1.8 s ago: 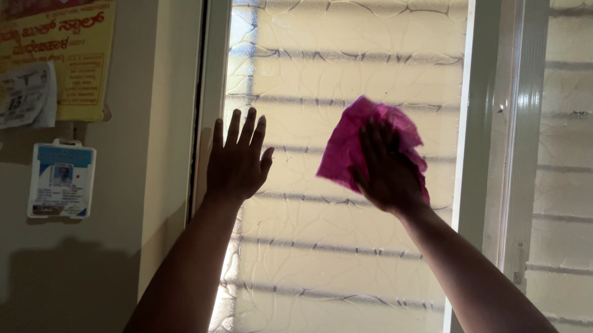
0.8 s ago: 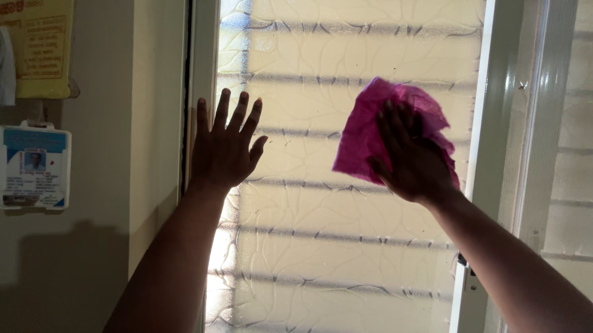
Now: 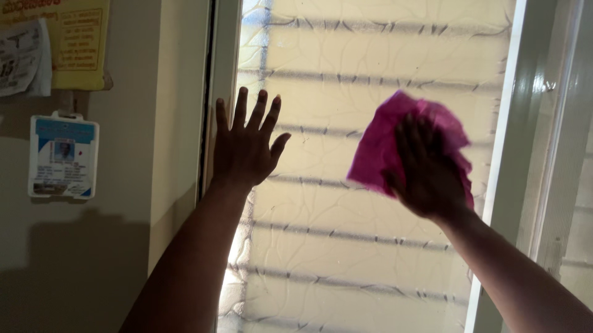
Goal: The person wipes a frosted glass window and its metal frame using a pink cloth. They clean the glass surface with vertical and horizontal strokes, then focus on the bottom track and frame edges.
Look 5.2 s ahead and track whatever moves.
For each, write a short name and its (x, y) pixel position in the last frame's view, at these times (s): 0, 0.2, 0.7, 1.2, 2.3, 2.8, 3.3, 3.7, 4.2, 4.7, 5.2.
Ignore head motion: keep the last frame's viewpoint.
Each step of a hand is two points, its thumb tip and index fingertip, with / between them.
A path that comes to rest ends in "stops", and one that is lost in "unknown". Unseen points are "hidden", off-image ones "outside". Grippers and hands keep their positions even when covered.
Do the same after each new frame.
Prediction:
pink cloth: (410, 148) (417, 163) (433, 103) (413, 155) (450, 104) (398, 214) (413, 113) (407, 153) (340, 131) (361, 106) (287, 132)
left hand: (287, 134)/(277, 97) (288, 133)/(278, 97) (287, 133)/(276, 98) (288, 131)/(277, 98) (284, 146)/(276, 108) (282, 150)/(276, 113) (287, 159)/(284, 123) (276, 164)/(279, 128) (252, 147)/(254, 108) (247, 145)/(246, 107) (313, 163)/(313, 120)
right hand: (384, 173)/(400, 126) (391, 193)/(395, 141) (398, 120)/(430, 74) (383, 179)/(397, 131) (416, 119)/(455, 79) (372, 230)/(386, 187) (372, 130)/(410, 87) (379, 172)/(399, 126) (315, 156)/(336, 108) (327, 128)/(356, 82) (280, 163)/(284, 113)

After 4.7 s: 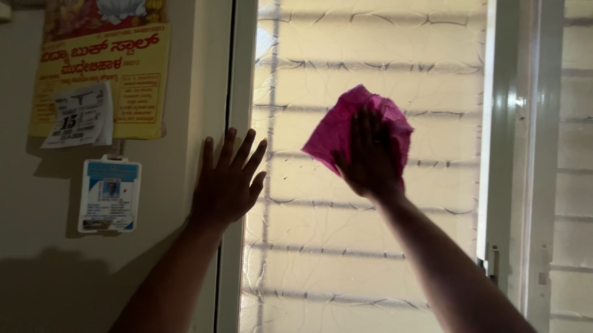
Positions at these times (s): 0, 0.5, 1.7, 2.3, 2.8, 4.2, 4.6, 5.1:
pink cloth: (361, 135) (300, 161) (258, 143) (257, 176) (259, 167) (240, 30) outside (236, 8)
left hand: (263, 174)/(262, 140) (326, 189)/(325, 151) (282, 147)/(254, 117) (278, 180)/(260, 149) (281, 172)/(258, 137) (250, 29)/outside (256, 1)/outside (248, 8)/outside
right hand: (332, 155)/(356, 114) (291, 188)/(294, 143) (329, 175)/(331, 137) (330, 176)/(332, 138) (331, 175)/(333, 139) (328, 175)/(334, 136) (325, 175)/(333, 137) (327, 159)/(329, 129)

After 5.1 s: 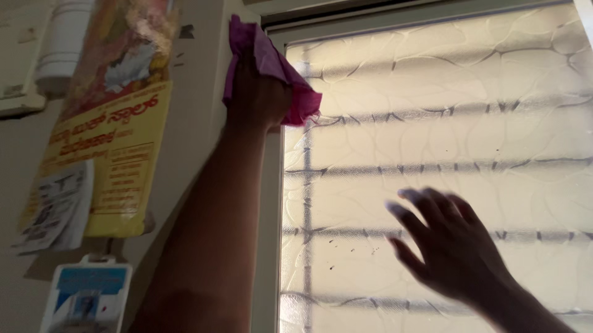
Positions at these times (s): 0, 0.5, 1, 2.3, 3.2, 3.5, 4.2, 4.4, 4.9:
pink cloth: (267, 76) (263, 133) (257, 232) (251, 247) (250, 249) (251, 250) (250, 281) (248, 296) outside
left hand: (280, 74)/(265, 39) (278, 131)/(264, 99) (275, 218)/(259, 182) (271, 247)/(252, 204) (268, 236)/(260, 204) (283, 252)/(261, 216) (269, 283)/(251, 230) (279, 307)/(245, 244) outside/(246, 297)
right hand: (393, 241)/(391, 199) (356, 156)/(354, 117) (354, 192)/(356, 148) (350, 208)/(353, 162) (354, 220)/(360, 175) (359, 234)/(363, 189) (362, 245)/(364, 198) stops

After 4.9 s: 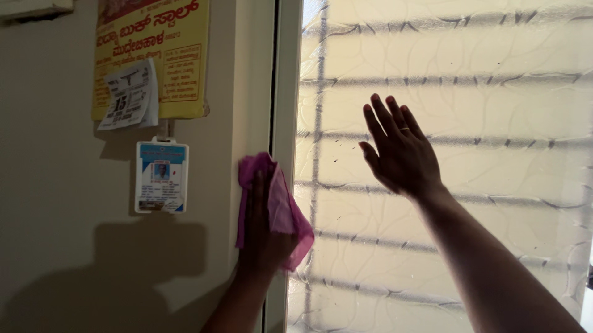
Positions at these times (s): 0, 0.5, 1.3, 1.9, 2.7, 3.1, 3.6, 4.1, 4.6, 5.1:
pink cloth: (271, 211) (275, 212) (277, 167) (275, 210) (278, 81) (285, 109) (301, 154) (302, 71) (300, 87) (301, 147)
left hand: (292, 212)/(270, 174) (315, 216)/(275, 177) (312, 172)/(278, 133) (322, 223)/(276, 177) (320, 92)/(284, 89) (317, 114)/(295, 83) (341, 168)/(324, 133) (335, 76)/(331, 62) (328, 86)/(324, 64) (329, 145)/(315, 119)

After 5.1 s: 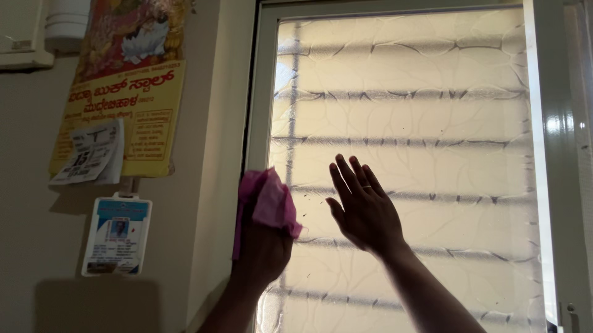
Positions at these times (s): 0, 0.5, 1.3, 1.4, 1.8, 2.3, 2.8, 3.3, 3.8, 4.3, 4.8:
pink cloth: (266, 207) (263, 248) (268, 140) (267, 146) (279, 239) (385, 252) (371, 262) (338, 220) (389, 209) (346, 211) (388, 187)
left hand: (293, 205)/(279, 180) (289, 251)/(281, 224) (294, 155)/(300, 157) (295, 155)/(298, 147) (314, 262)/(314, 236) (346, 213)/(403, 225) (293, 236)/(302, 213) (273, 224)/(266, 190) (270, 225)/(261, 194) (263, 228)/(258, 195) (265, 226)/(254, 190)
right hand: (330, 200)/(335, 163) (329, 199)/(334, 161) (327, 200)/(332, 163) (327, 200)/(332, 165) (334, 200)/(328, 176) (384, 277)/(374, 251) (335, 267)/(338, 226) (294, 225)/(314, 182) (353, 220)/(371, 175) (320, 226)/(333, 180) (344, 185)/(375, 144)

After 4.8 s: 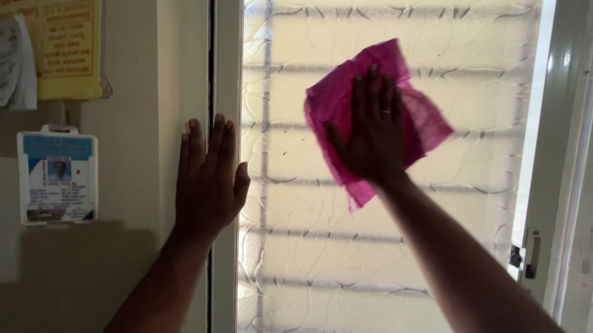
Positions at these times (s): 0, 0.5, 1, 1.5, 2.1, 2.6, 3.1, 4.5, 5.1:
pink cloth: (374, 120) (375, 176) (363, 130) (427, 123) (383, 163) (365, 127) (438, 129) (470, 142) (408, 223)
left hand: (243, 164)/(227, 125) (242, 166)/(228, 124) (242, 164)/(235, 124) (243, 166)/(237, 126) (242, 166)/(237, 129) (243, 165)/(236, 129) (245, 166)/(238, 132) (245, 172)/(238, 138) (243, 210)/(241, 176)
right hand: (328, 119)/(363, 72) (353, 190)/(353, 145) (324, 132)/(342, 85) (381, 128)/(407, 76) (359, 180)/(358, 130) (319, 132)/(340, 82) (393, 134)/(410, 87) (420, 132)/(464, 91) (382, 228)/(393, 185)

